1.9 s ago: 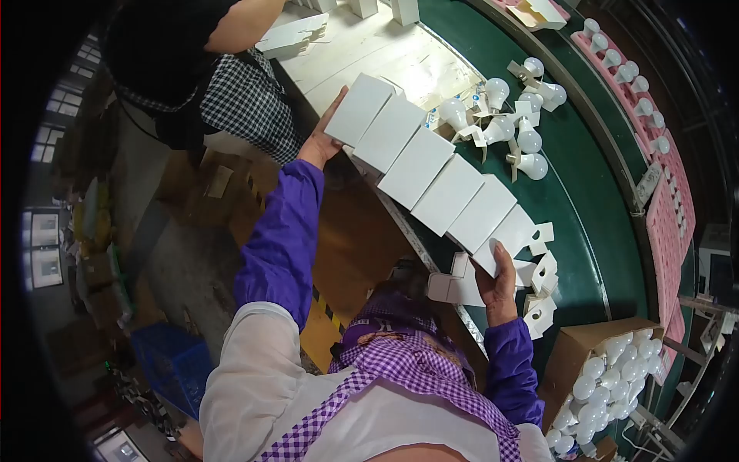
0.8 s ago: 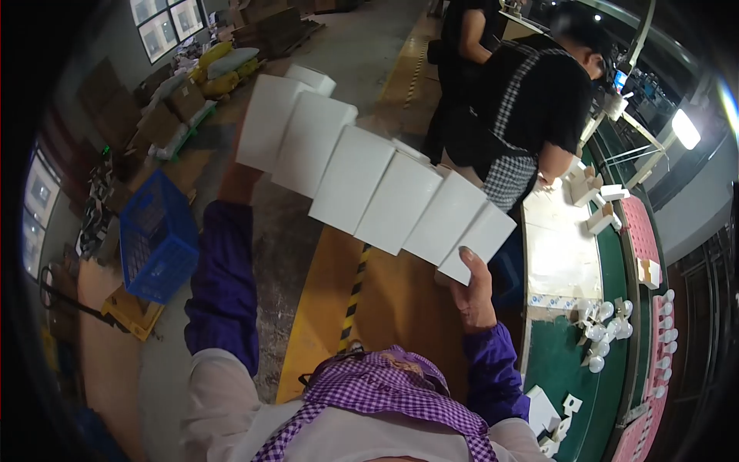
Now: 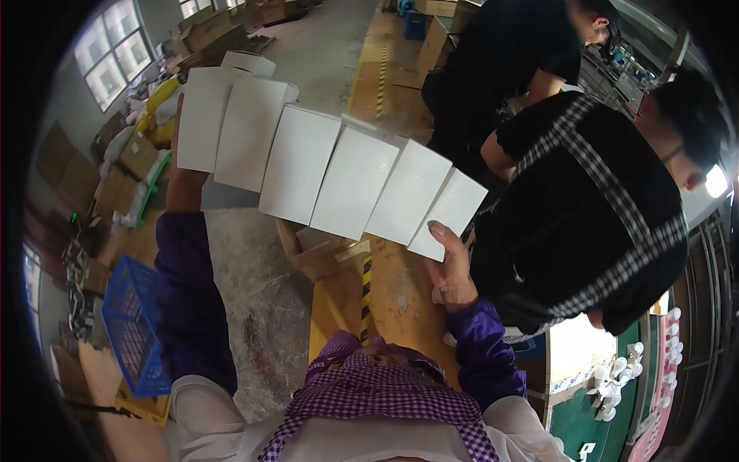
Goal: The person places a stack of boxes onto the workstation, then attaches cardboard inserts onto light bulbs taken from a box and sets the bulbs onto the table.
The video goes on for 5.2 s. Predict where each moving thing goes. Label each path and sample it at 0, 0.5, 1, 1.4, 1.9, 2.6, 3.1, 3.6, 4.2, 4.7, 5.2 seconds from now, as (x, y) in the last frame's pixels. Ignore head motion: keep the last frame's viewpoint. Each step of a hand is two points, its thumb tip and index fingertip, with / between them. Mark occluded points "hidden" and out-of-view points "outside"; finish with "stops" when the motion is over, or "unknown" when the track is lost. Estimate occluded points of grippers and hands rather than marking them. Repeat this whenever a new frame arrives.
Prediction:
stack of white boxes: (327, 171) (358, 80) (393, 78) (455, 101) (498, 124) (507, 151) (510, 153) (510, 153) hidden hidden hidden
left hand: (204, 117)/(202, 96) (279, 19)/(294, 13) (342, 19)/(356, 20) (420, 35)/(434, 41) (489, 76)/(495, 83) (495, 108)/(499, 119) (462, 143)/(458, 147) (407, 292)/(412, 295) outside outside (541, 461)/(553, 450)
right hand: (436, 227)/(422, 212) (420, 131)/(421, 125) (429, 124)/(437, 122) (479, 148)/(484, 148) (512, 160)/(511, 162) (531, 171)/(525, 180) (504, 180)/(505, 193) (416, 289)/(425, 301) (397, 454)/(399, 455) outside outside/(525, 461)

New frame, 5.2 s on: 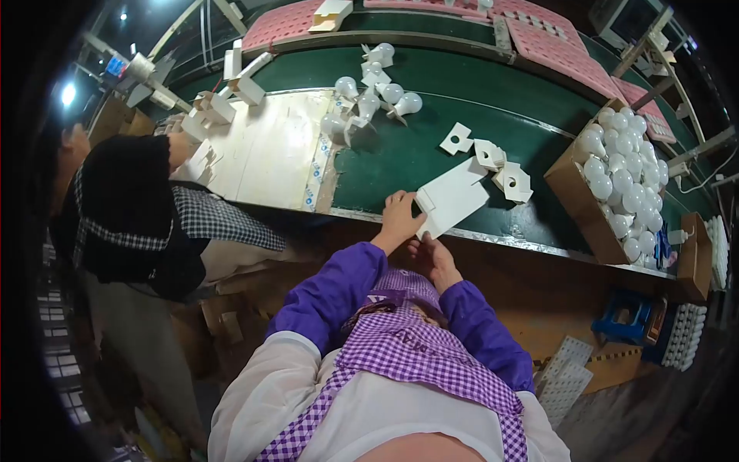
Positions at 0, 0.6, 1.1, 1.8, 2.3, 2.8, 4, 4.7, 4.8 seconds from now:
flat white box blanks: (450, 199) (379, 183) (367, 147) (394, 119) stops
pile of cardboard inserts: (503, 171) (503, 171) (495, 166) (514, 176) (489, 179) stops
cardboard box of light bulbs: (612, 182) (612, 182) (612, 182) (612, 182) (612, 182) (614, 178) (564, 149) stops
white light bulb: hidden hidden hidden hidden hidden hidden (520, 105) (524, 92) (530, 88)
left hand: (422, 216)/(412, 194) (363, 183)/(356, 174) (414, 166)/(410, 141) (503, 164)/(491, 168) (491, 164)/(476, 143) (564, 164)/(560, 154) (469, 137)/(460, 123) (466, 152)/(455, 141) (464, 154)/(455, 142)
right hand: (426, 232)/(419, 235) (435, 214)/(435, 216) (491, 157)/(504, 152) (525, 172)/(534, 156) (555, 185)/(560, 175) (661, 223)/(654, 225) (607, 204)/(608, 206) (527, 92)/(524, 69) (534, 86)/(534, 62)

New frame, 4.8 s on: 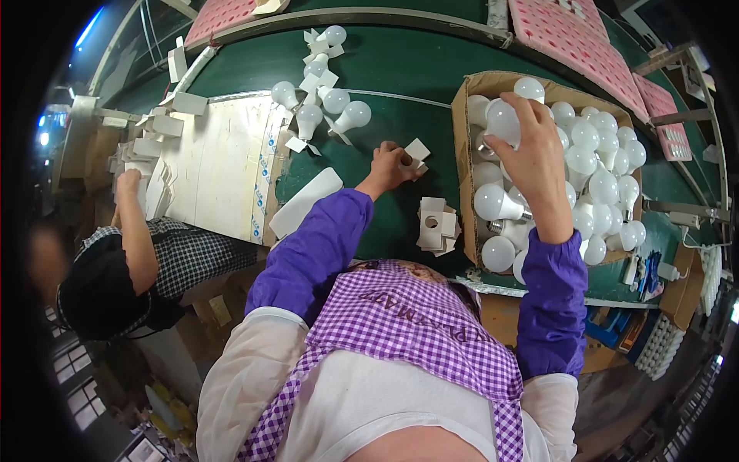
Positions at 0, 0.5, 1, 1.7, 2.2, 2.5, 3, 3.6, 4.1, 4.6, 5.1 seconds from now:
white light bulb: (501, 124) (458, 189) (450, 206) (424, 175) (405, 175) (354, 151) (222, 120) (202, 117) stops
white cardboard insert: (415, 156) (413, 156) (414, 157) (371, 172) (364, 170) (318, 154) (208, 133) (194, 137) stops
white light bulb: hidden hidden hidden hidden hidden (473, 107) (486, 106) (412, 141) (393, 179) (418, 209) (421, 179)
white cardboard insert: hidden hidden hidden hidden (406, 162) (406, 162) (406, 162) (406, 162) (406, 162) (414, 155) (386, 156)
left hand: (415, 177)/(406, 161) (410, 170)/(407, 162) (414, 173)/(406, 163) (366, 157)/(368, 161) (366, 176)/(370, 165) (322, 163)/(322, 149) (217, 137)/(209, 131) (231, 142)/(219, 136) (336, 221)/(332, 184) (418, 178)/(403, 165) (372, 153)/(371, 160)
right hand: (499, 138)/(508, 97) (437, 198)/(469, 162) (431, 213)/(462, 185) (407, 179)/(441, 157) (388, 184)/(419, 159) (462, 116)/(476, 84) (484, 116)/(484, 85) (405, 151)/(428, 124) (387, 190)/(408, 161) (413, 222)/(438, 195) (413, 189)/(441, 165)

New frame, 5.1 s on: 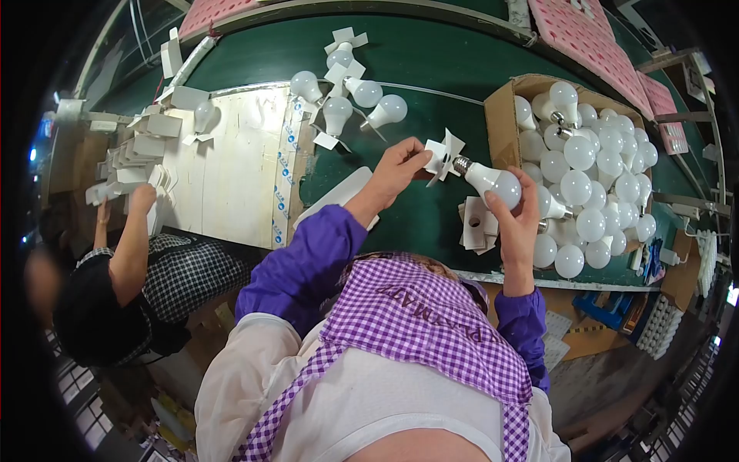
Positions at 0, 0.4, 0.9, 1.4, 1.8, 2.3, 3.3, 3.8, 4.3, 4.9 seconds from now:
white light bulb: (494, 185) (435, 169) (234, 128) (216, 122) stops
white cardboard insert: (440, 157) (398, 166) (212, 143) (203, 139) stops
white light bulb: hidden hidden (541, 103) (543, 95) (540, 139) (518, 154) (388, 148) (244, 129) (237, 123) (237, 123)
white cardboard insert: hidden (441, 146) (441, 146) (441, 146) (456, 148) (446, 148) (347, 145) (223, 139) stops
white light bulb: hidden hidden hidden hidden hidden hidden hidden (569, 111) (583, 105) (536, 150)
left hand: (430, 154)/(428, 161) (386, 167)/(394, 158) (216, 146)/(213, 140) (265, 132)/(259, 132) (470, 171)/(453, 162) (438, 140)/(434, 143) (341, 153)/(346, 143) (225, 140)/(223, 133) (459, 168)/(440, 161) (462, 166)/(448, 161)
right hand: (489, 195)/(510, 170) (430, 180)/(440, 153) (529, 107)/(534, 84) (534, 99)/(548, 70) (526, 142)/(553, 115) (511, 156)/(538, 137) (375, 147)/(399, 131) (565, 108)/(574, 95) (573, 110)/(591, 92) (528, 162)/(551, 133)

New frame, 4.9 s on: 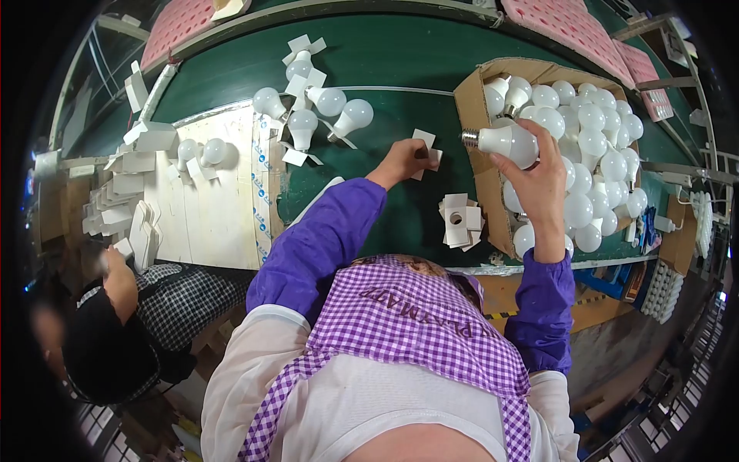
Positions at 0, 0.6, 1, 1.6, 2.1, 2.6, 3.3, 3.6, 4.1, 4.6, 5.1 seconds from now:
white light bulb: (508, 143) (508, 172) (440, 170) (260, 167) (215, 156) stops
white cardboard insert: (424, 152) (423, 149) (398, 174) (242, 188) (209, 178) stops
white light bulb: hidden hidden hidden (525, 112) (557, 115) (537, 148) (446, 163) (393, 169) (173, 142) (175, 149) (175, 149)
white cardboard insert: hidden hidden hidden (421, 154) (421, 154) (432, 145) (395, 171) (339, 181) (159, 158) (162, 172) (162, 172)
white cardboard insert: hidden hidden hidden hidden hidden hidden hidden hidden (423, 155) (423, 155) (431, 142)
left hand: (436, 163)/(422, 159) (421, 148)/(417, 149) (382, 171)/(384, 173) (239, 188)/(237, 182) (201, 191)/(193, 191) (450, 168)/(429, 157) (381, 162)/(383, 167) (345, 182)/(347, 166) (164, 158)/(160, 155) (231, 123)/(228, 117) (437, 158)/(431, 154)
right hand: (500, 158)/(522, 124) (501, 187)/(526, 152) (435, 189)/(452, 147) (497, 108)/(513, 75) (546, 117)/(556, 91) (525, 152)/(548, 127) (445, 169)/(460, 140) (389, 169)/(399, 147) (498, 124)/(505, 108) (511, 142)/(503, 118) (519, 139)/(509, 119)

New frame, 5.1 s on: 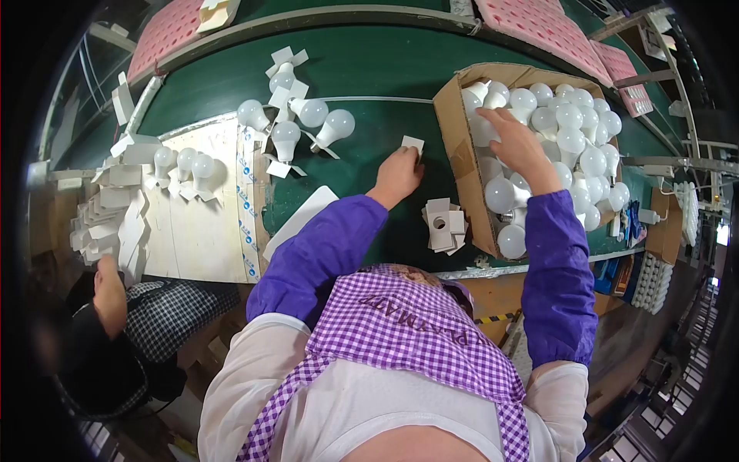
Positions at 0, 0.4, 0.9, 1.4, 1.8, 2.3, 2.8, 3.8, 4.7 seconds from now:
white light bulb: (487, 127) (496, 104) (454, 161) (446, 169) (413, 171) (182, 151) (165, 166) stops
white cardboard insert: (412, 149) (393, 153) (388, 163) (380, 169) (376, 178) (160, 177) (158, 186) stops
white light bulb: hidden hidden hidden hidden hidden hidden (527, 151) (508, 149) (383, 181)
white cardboard insert: hidden hidden hidden hidden hidden (380, 170) (380, 170) (389, 165) (342, 185)
left hand: (418, 165)/(412, 160) (383, 157)/(382, 161) (383, 177)/(371, 176) (370, 164)/(367, 172) (359, 170)/(368, 167) (165, 182)/(163, 175) (139, 185)/(129, 183) (387, 175)/(381, 171) (342, 188)/(344, 174)
right hand: (498, 142)/(487, 122) (485, 113)/(499, 77) (447, 160)/(466, 137) (438, 170)/(461, 148) (413, 169)/(427, 149) (392, 180)/(401, 144) (517, 151)/(525, 135) (497, 166)/(513, 129) (393, 186)/(393, 166)

